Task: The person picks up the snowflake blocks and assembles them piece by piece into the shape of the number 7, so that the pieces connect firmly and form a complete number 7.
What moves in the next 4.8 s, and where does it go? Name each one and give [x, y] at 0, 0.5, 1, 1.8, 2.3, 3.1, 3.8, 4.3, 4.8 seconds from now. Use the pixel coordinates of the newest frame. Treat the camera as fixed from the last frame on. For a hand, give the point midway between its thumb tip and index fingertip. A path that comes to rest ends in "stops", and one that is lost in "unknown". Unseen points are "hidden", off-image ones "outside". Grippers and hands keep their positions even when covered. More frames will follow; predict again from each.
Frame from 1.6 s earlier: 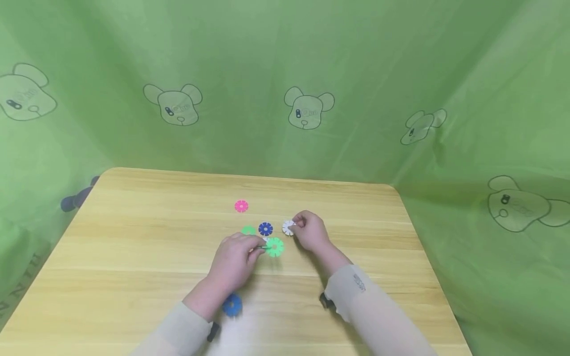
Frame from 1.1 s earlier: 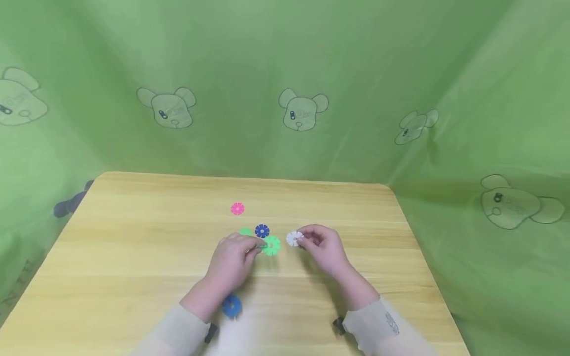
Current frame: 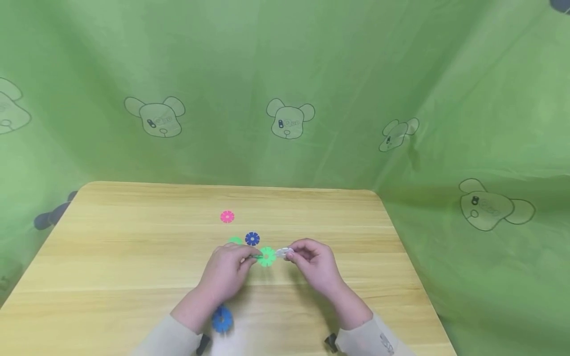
multicolored snowflake block assembly: [266, 257] [269, 258] [271, 261] [266, 267] [248, 258] [245, 261] stops
white snowflake block: [284, 253] [284, 255] [283, 257] [275, 260] [254, 248] [253, 251] stops
white snowflake block: [254, 253] [254, 253] [254, 253] [254, 253] [254, 253] [254, 253] [256, 255] [258, 256] [271, 247]
left hand: [273, 255] [276, 257] [277, 259] [285, 259] [266, 248] [265, 253] stops
right hand: [302, 251] [301, 255] [300, 259] [294, 260] [287, 243] [268, 253] [267, 254] [271, 252] [285, 242]

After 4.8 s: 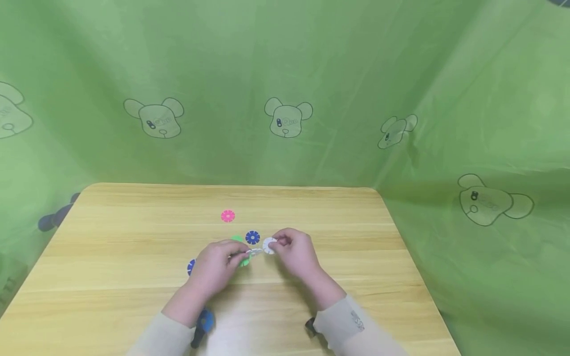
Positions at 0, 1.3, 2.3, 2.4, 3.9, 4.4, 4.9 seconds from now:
white snowflake block: [270, 245] [272, 250] [272, 252] [273, 251] [258, 246] stops
right hand: [285, 241] [288, 244] [289, 246] [288, 245] [279, 224] [271, 229] [267, 234]

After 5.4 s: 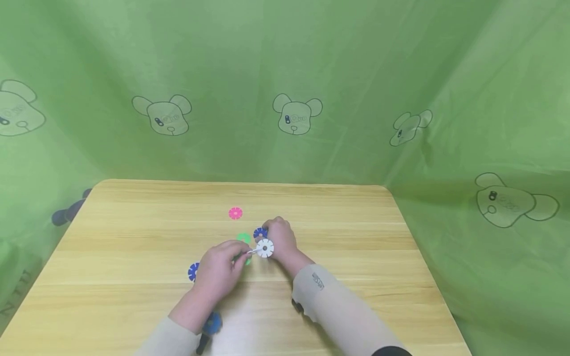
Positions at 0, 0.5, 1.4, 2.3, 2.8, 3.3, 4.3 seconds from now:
multicolored snowflake block assembly: [248, 261] [248, 261] [246, 259] [196, 270] stops
dark blue snowflake block: [261, 233] [261, 235] [281, 237] [282, 245] [282, 248] [280, 250] [277, 253]
right hand: [274, 233] [276, 231] [297, 233] [297, 242] [297, 245] [295, 246] [292, 250]

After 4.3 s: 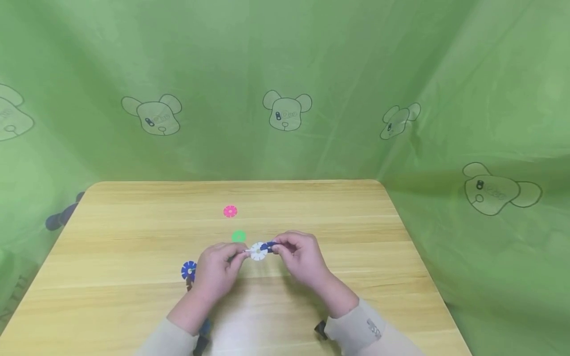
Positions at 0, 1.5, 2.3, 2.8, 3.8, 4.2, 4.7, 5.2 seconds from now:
multicolored snowflake block assembly: [189, 271] [174, 264] [175, 266] [176, 266] [178, 265] [178, 266] [177, 266] [191, 259]
white snowflake block: [248, 252] [233, 242] [233, 243] [234, 243] [235, 243] [236, 243] [238, 245] hidden
white snowflake block: [257, 251] [242, 241] [243, 242] [243, 242] [245, 242] [246, 243] [247, 243] [250, 245]
dark blue snowflake block: [268, 247] [253, 236] [254, 237] [254, 237] [255, 236] [257, 238] stops
green snowflake block: [239, 236] [239, 236] [239, 233] [240, 233] [279, 228] [274, 232] [273, 235] [275, 239]
left hand: [264, 251] [248, 242] [248, 243] [248, 242] [250, 243] [251, 244] [254, 244] [266, 244]
right hand: [286, 245] [260, 229] [258, 236] [259, 234] [296, 225] [292, 228] [290, 232] [291, 237]

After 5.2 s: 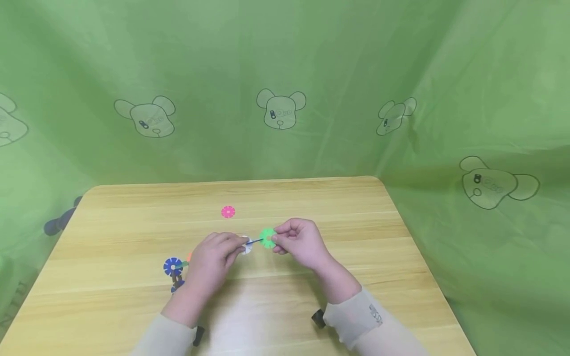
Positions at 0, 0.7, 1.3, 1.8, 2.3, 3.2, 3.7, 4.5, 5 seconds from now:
multicolored snowflake block assembly: [187, 260] [189, 260] [178, 259] [168, 258] [167, 261] [168, 261] [171, 262] [178, 259] [183, 259]
white snowflake block: [246, 245] [244, 253] [233, 250] [224, 250] [222, 251] [222, 251] [224, 251] [232, 249] [237, 251]
dark blue snowflake block: [253, 241] [251, 247] [240, 246] [231, 245] [229, 246] [229, 244] [230, 244] [238, 242] [244, 244]
green snowflake block: [268, 238] [264, 245] [251, 241] [242, 237] [241, 238] [241, 235] [243, 238] [249, 237] [257, 239]
pink snowflake block: [228, 212] [228, 212] [228, 212] [228, 212] [228, 212] [232, 212] [237, 213] [271, 223] [273, 233]
left hand: [262, 244] [264, 247] [252, 245] [243, 245] [241, 246] [239, 245] [242, 245] [248, 243] [255, 245]
right hand: [287, 236] [283, 242] [281, 204] [260, 200] [248, 209] [244, 215] [250, 217] [285, 224] [288, 234]

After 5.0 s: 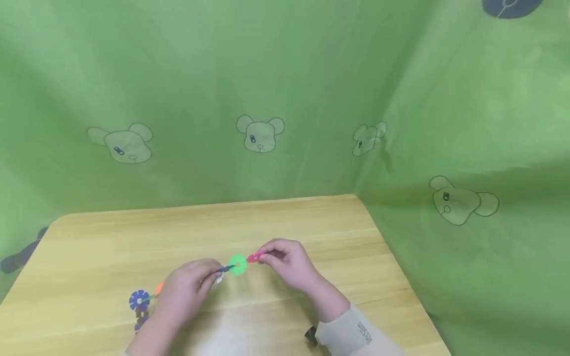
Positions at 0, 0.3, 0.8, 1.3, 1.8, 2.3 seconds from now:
multicolored snowflake block assembly: [159, 290] [161, 291] [165, 292] [164, 295] [170, 291] [194, 266]
white snowflake block: [218, 277] [219, 279] [223, 283] [223, 289] [228, 298] [240, 281]
dark blue snowflake block: [225, 269] [226, 270] [230, 273] [231, 281] [239, 291] [251, 285]
green snowflake block: [238, 264] [239, 267] [243, 270] [244, 278] [251, 294] [262, 290]
pink snowflake block: [255, 257] [255, 261] [253, 268] [255, 278] [263, 296] [272, 295]
left hand: [237, 269] [238, 271] [243, 274] [244, 281] [252, 289] [218, 269]
right hand: [271, 255] [271, 258] [270, 265] [272, 274] [266, 286] [277, 284]

